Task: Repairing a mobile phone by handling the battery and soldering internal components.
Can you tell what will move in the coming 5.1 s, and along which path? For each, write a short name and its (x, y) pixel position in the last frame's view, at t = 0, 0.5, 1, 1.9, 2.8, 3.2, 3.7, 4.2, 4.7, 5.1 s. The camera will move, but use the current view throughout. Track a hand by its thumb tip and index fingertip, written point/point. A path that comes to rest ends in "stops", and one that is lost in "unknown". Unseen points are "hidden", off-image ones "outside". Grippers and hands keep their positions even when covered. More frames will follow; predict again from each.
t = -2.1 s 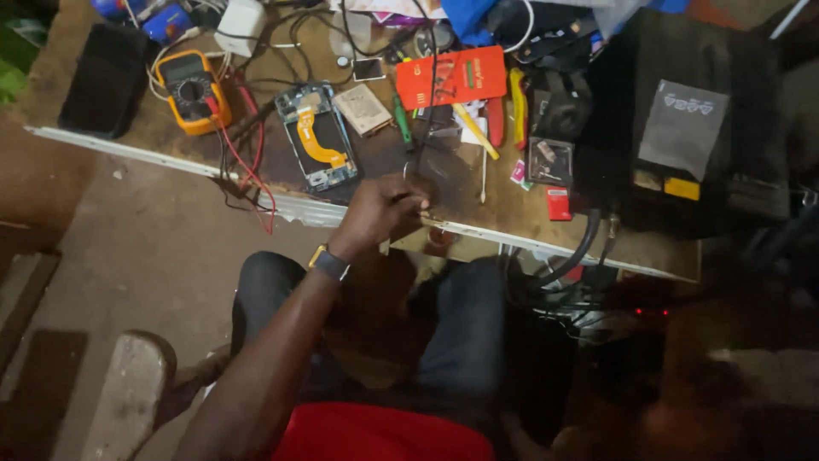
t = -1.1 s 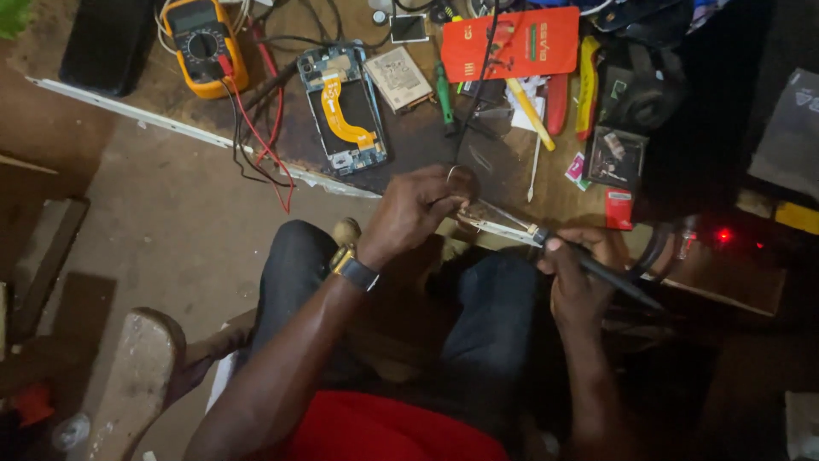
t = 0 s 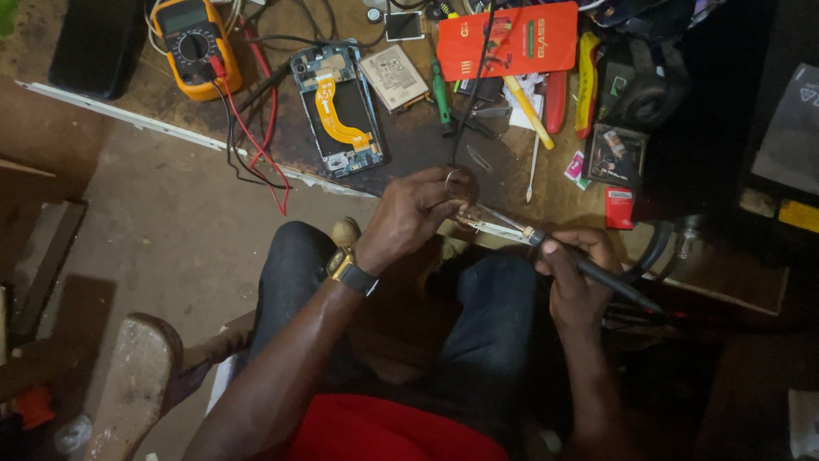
thin silver solder wire: (449, 177) (450, 178) (451, 177) (445, 166) (453, 165) stops

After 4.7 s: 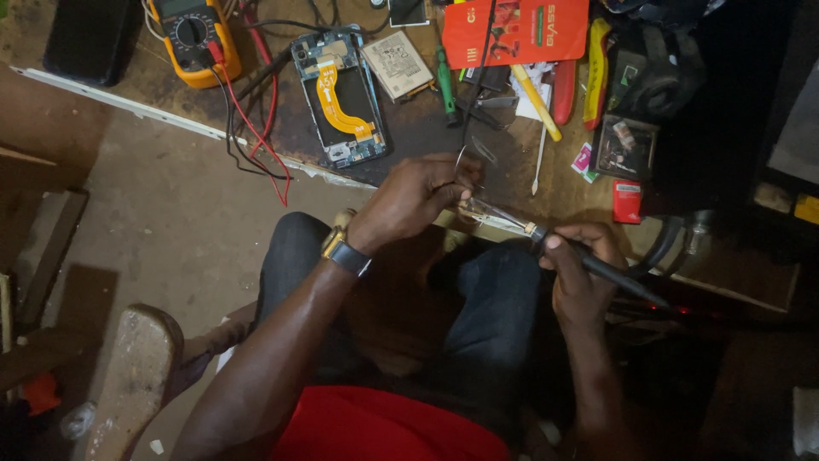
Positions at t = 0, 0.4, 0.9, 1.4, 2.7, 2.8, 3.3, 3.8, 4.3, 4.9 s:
soldering iron with black handle: (568, 248) (571, 248) (567, 248) (568, 250) (574, 250) (577, 250) (577, 248) (605, 245) (612, 248) (615, 249)
thin silver solder wire: (459, 158) (454, 153) (458, 155) (459, 155) (455, 151) (455, 151) (455, 151) (470, 138) (439, 122) (426, 114)
left hand: (474, 189)/(478, 190) (472, 186)/(475, 185) (472, 188)/(476, 189) (475, 187)/(479, 190) (473, 183)/(476, 182) (473, 184)/(476, 181) (476, 186)/(476, 183) (470, 171)/(467, 172) (441, 149)/(429, 156) (477, 207)/(473, 176)
right hand: (553, 236)/(563, 230) (556, 235)/(566, 230) (555, 236)/(563, 229) (554, 237)/(562, 232) (561, 236)/(569, 231) (567, 234)/(573, 228) (564, 236)/(570, 230) (607, 235)/(609, 230) (613, 237)/(616, 233) (613, 239)/(617, 233)

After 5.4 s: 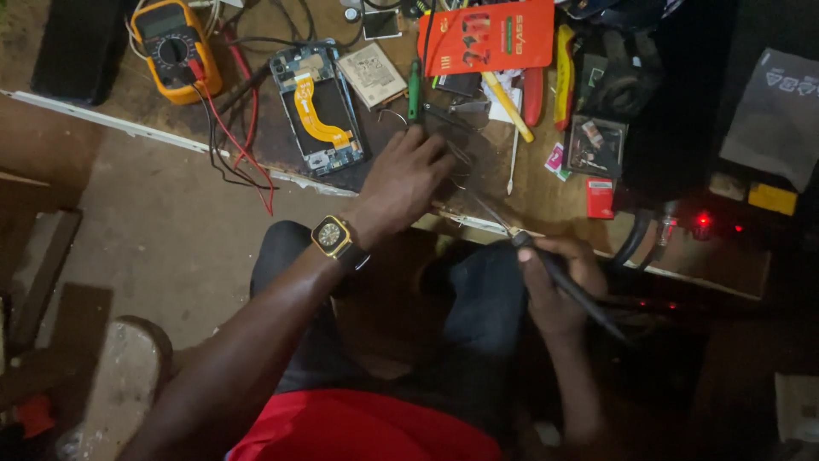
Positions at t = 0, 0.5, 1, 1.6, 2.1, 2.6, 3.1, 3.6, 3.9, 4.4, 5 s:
soldering iron with black handle: (539, 256) (527, 253) (529, 252) (523, 256) (529, 256) (537, 258) (535, 263) (545, 263) (545, 262) (553, 250) (522, 228)
flat silver phone battery: (372, 76) (372, 76) (372, 76) (372, 76) (372, 76) (372, 76) (372, 76) (388, 76) (389, 123) (391, 221) (393, 245)
left hand: (450, 199)/(445, 171) (450, 169)/(446, 168) (449, 170)/(447, 167) (446, 170)/(446, 168) (446, 170)/(446, 166) (447, 176)/(448, 170) (383, 130)/(373, 104) (378, 111)/(387, 86) (383, 86)/(381, 70) (362, 176)/(369, 201) (392, 234)/(403, 220)
right hand: (529, 249)/(547, 244) (511, 243)/(527, 239) (513, 243)/(529, 239) (507, 244)/(523, 239) (513, 241)/(529, 239) (526, 244)/(543, 242) (525, 252)/(540, 245) (531, 256)/(545, 248) (532, 256)/(547, 248) (540, 246)/(552, 238) (508, 228)/(522, 214)

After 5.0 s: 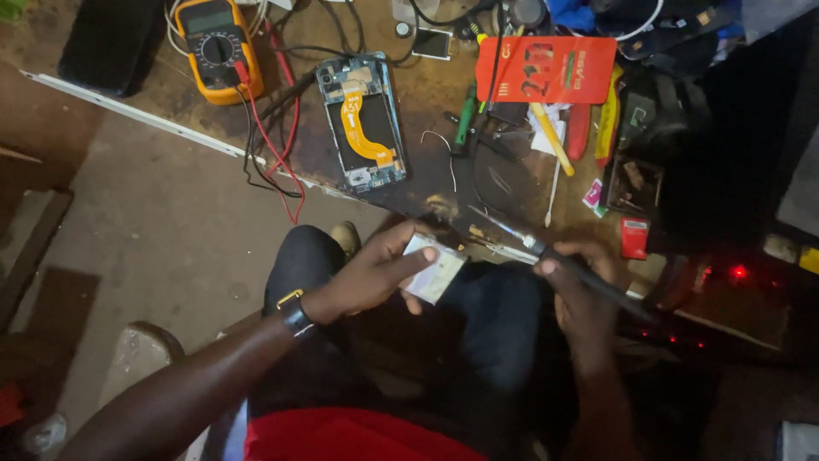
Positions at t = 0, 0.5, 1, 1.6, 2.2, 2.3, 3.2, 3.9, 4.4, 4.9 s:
soldering iron with black handle: (563, 261) (547, 243) (548, 247) (545, 245) (545, 247) (545, 248) (557, 241) (538, 271) (530, 269) (530, 270)
flat silver phone battery: (433, 269) (415, 244) (412, 226) stops
left hand: (432, 257)/(441, 242) (415, 236)/(423, 237) (410, 226)/(420, 213) (406, 223)/(418, 209) (406, 222)/(418, 211) (406, 222)/(417, 211) (406, 222)/(417, 209) (406, 226)/(423, 236) (405, 225)/(426, 222) (403, 227)/(418, 242)
right hand: (549, 260)/(563, 247) (536, 247)/(553, 231) (529, 246)/(548, 232) (522, 241)/(539, 228) (525, 244)/(541, 233) (526, 240)/(543, 229) (552, 250)/(563, 235) (527, 277)/(539, 262) (514, 274)/(525, 260) (516, 275)/(527, 261)

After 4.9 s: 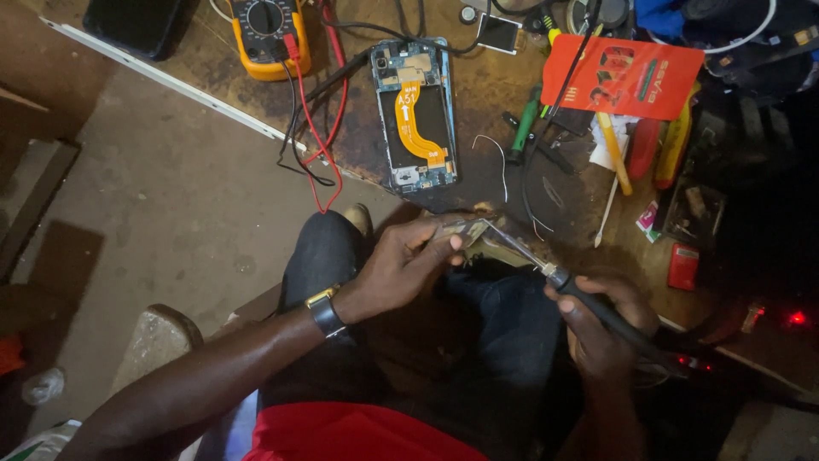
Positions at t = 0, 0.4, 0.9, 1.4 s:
soldering iron with black handle: (580, 296) (581, 297) (583, 298) (596, 302)
left hand: (455, 239)/(465, 255) (456, 242)/(468, 250) (458, 243)/(477, 228) (457, 257)/(474, 230)
right hand: (563, 299)/(577, 286) (567, 300)/(579, 288) (572, 300)/(584, 285) (595, 307)/(601, 292)

